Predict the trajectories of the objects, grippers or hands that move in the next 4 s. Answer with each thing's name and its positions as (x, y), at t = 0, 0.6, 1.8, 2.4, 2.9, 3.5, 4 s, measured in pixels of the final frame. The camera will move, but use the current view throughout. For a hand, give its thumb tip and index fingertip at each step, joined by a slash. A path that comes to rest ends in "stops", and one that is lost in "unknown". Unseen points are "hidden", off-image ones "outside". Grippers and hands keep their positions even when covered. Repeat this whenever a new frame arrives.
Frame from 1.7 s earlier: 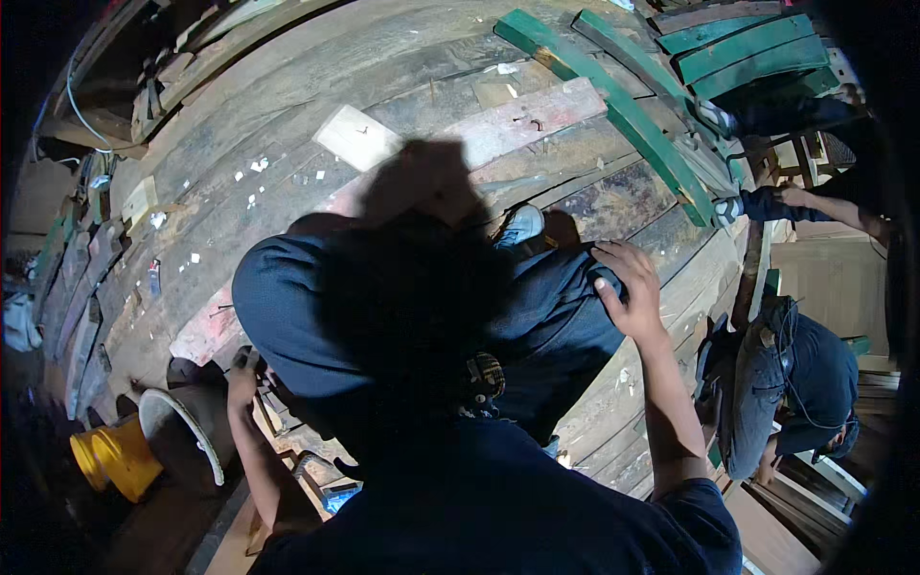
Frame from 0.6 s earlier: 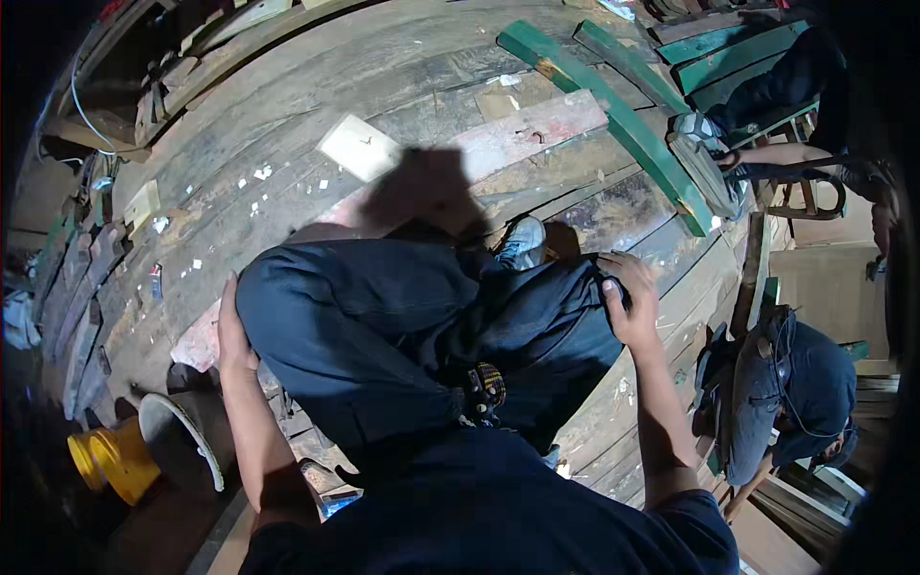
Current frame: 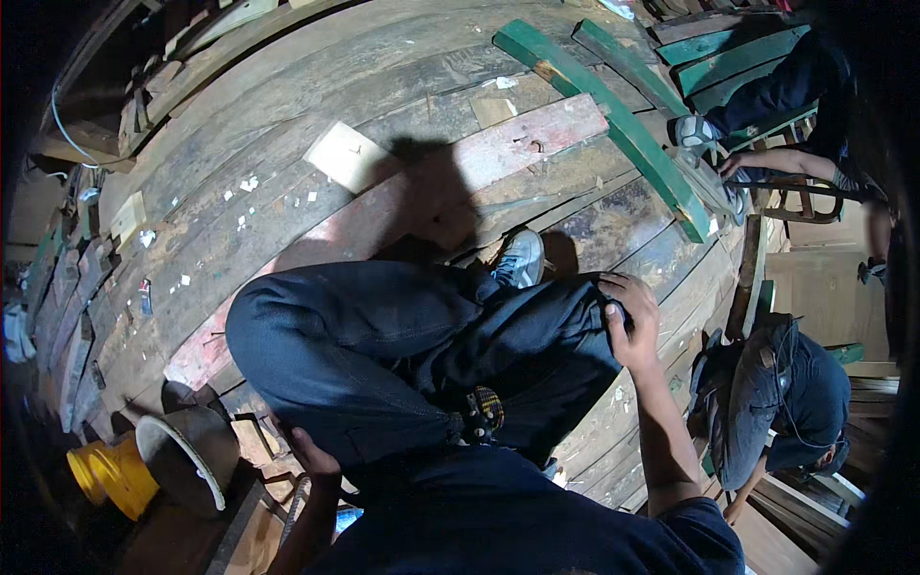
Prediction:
left hand: (291, 424)/(269, 403) (300, 432)/(282, 416) (299, 427)/(275, 403) (302, 424)/(280, 405) (259, 396)/(270, 375) (233, 391)/(219, 384) (225, 388)/(215, 382)

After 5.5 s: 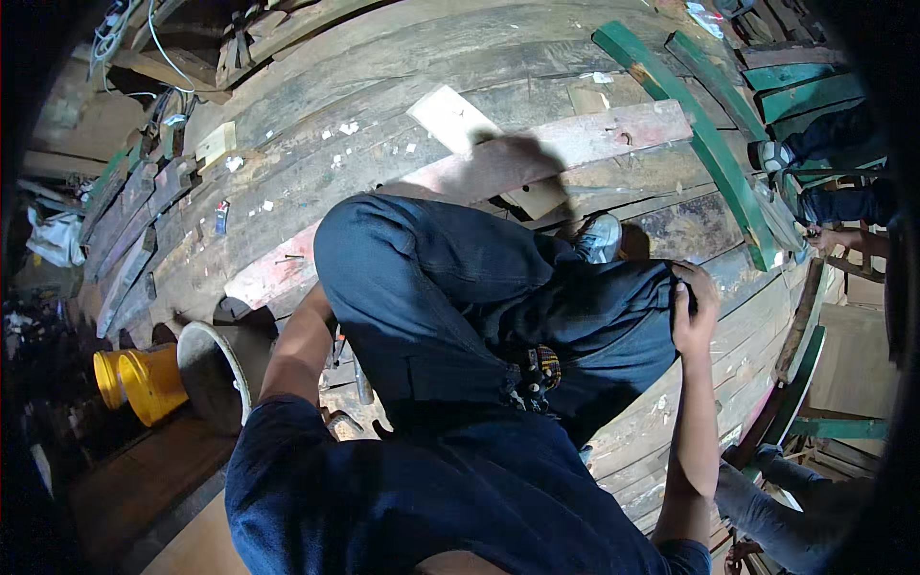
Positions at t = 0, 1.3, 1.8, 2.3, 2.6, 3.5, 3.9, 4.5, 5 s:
long pink and purple painted wooden plank: (448, 178) (423, 147) (436, 126) (434, 126) (435, 126) (437, 125) (438, 128) (450, 136) (450, 136)
left hand: (384, 229)/(379, 199) (360, 170)/(355, 148) (372, 155)/(346, 139) (373, 158)/(346, 139) (373, 159)/(344, 140) (374, 164)/(342, 146) (377, 167)/(344, 149) (382, 188)/(348, 165) (382, 188)/(348, 165)

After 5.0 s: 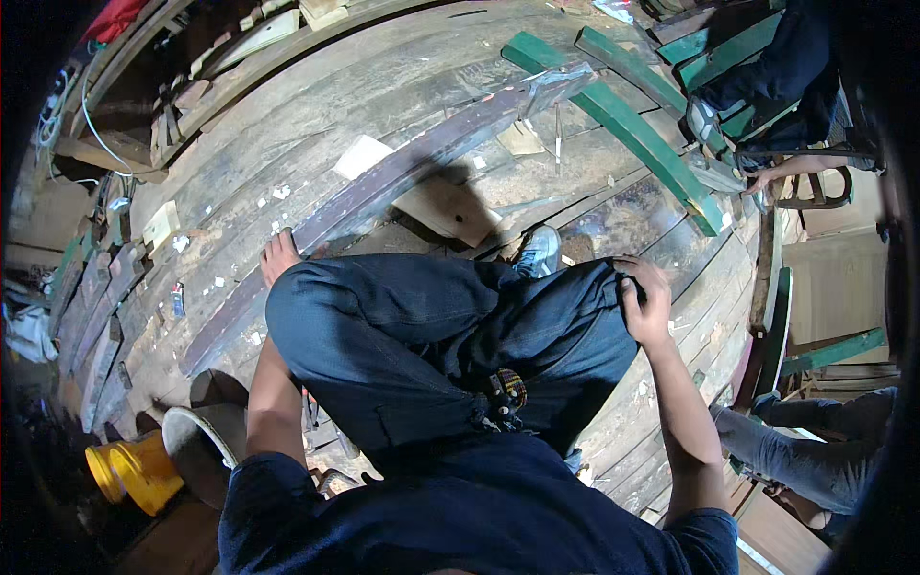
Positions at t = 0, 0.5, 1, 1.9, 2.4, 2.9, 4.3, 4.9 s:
left hand: (323, 247)/(287, 230) (324, 246)/(287, 230) (324, 246)/(287, 231) (324, 247)/(287, 231) (323, 245)/(287, 230) (254, 249)/(244, 244) (258, 292)/(295, 288) (264, 332)/(284, 316)
right hand: (629, 281)/(623, 267) (629, 282)/(622, 266) (629, 281)/(623, 267) (628, 281)/(623, 267) (628, 280)/(623, 266) (628, 280)/(623, 266) (627, 279)/(622, 266) (658, 264)/(647, 256)

